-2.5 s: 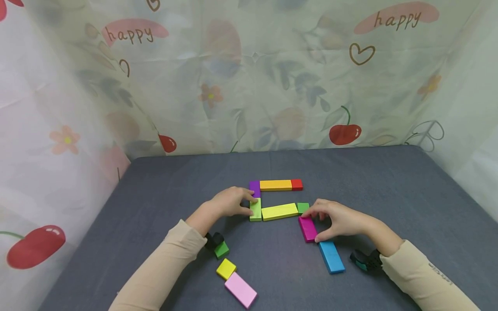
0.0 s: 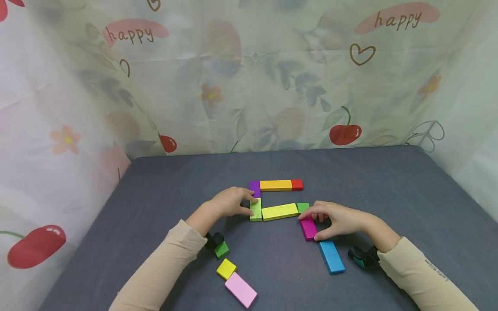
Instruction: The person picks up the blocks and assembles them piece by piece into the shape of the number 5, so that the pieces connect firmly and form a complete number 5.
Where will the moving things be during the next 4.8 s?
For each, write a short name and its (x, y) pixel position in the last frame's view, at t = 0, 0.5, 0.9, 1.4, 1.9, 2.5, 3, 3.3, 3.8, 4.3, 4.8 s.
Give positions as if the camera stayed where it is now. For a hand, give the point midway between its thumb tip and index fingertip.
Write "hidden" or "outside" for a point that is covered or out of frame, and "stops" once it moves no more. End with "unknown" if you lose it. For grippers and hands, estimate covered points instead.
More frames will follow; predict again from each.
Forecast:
right hand: (304, 226) (307, 211) (307, 207) unknown

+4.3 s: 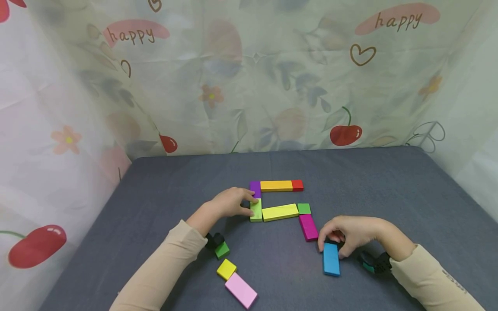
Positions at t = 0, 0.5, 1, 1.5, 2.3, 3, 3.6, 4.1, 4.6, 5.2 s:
blue rectangular block: (331, 259) (327, 259) (320, 257) (316, 257) (314, 255) stops
right hand: (327, 250) (324, 250) (318, 249) (315, 249) stops

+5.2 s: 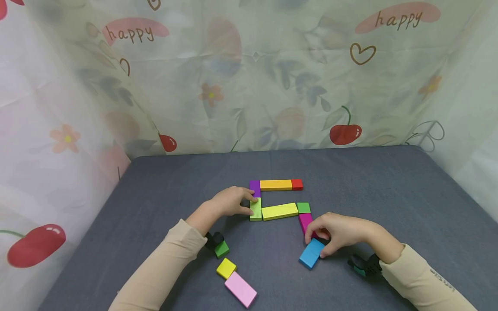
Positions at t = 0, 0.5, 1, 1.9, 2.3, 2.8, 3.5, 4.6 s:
light pink rectangular block: (241, 289) (241, 289) (241, 289) (241, 289) (241, 288) (242, 288) (259, 269) (280, 255)
right hand: (311, 247) (309, 244) (291, 243) (250, 284) (246, 291) (251, 291) (268, 269) (288, 255)

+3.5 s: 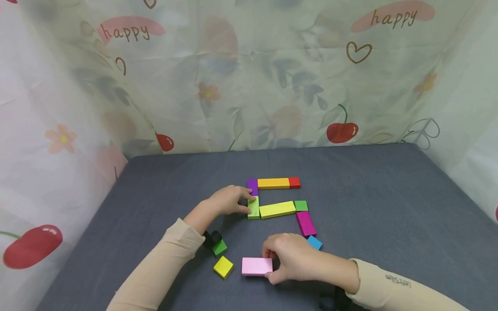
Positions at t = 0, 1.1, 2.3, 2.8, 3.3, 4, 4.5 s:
light pink rectangular block: (257, 267) (278, 253) (286, 268) (288, 270) stops
right hand: (266, 267) (286, 253) (293, 266) (293, 268) (294, 269) (294, 269) (295, 260)

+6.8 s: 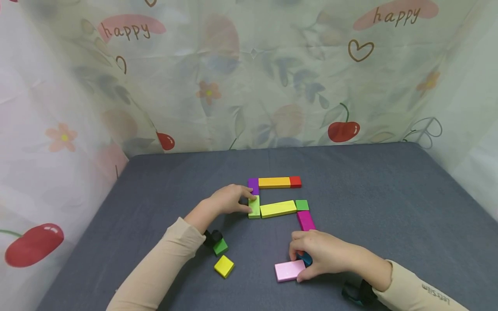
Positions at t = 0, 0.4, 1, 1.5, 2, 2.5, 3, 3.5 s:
yellow square block: (224, 266) (224, 266) (224, 266) (224, 266) (224, 266) (225, 266) (233, 257) (246, 258)
right hand: (294, 268) (295, 268) (293, 265) (304, 239) stops

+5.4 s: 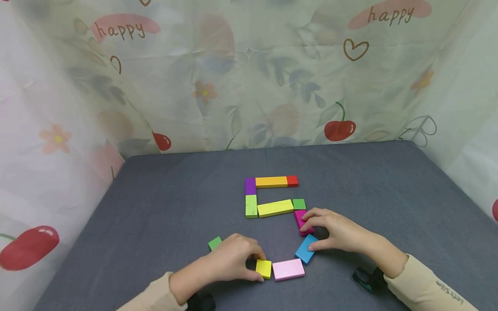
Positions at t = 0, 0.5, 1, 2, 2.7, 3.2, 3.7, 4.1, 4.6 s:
green square block: (216, 244) (216, 244) (216, 244) (216, 244) (216, 244) (217, 246) (223, 244) (231, 247) (237, 253)
left hand: (264, 267) (265, 269) (266, 269) (237, 243) (220, 242) (219, 241) (225, 241) (231, 245) (237, 252)

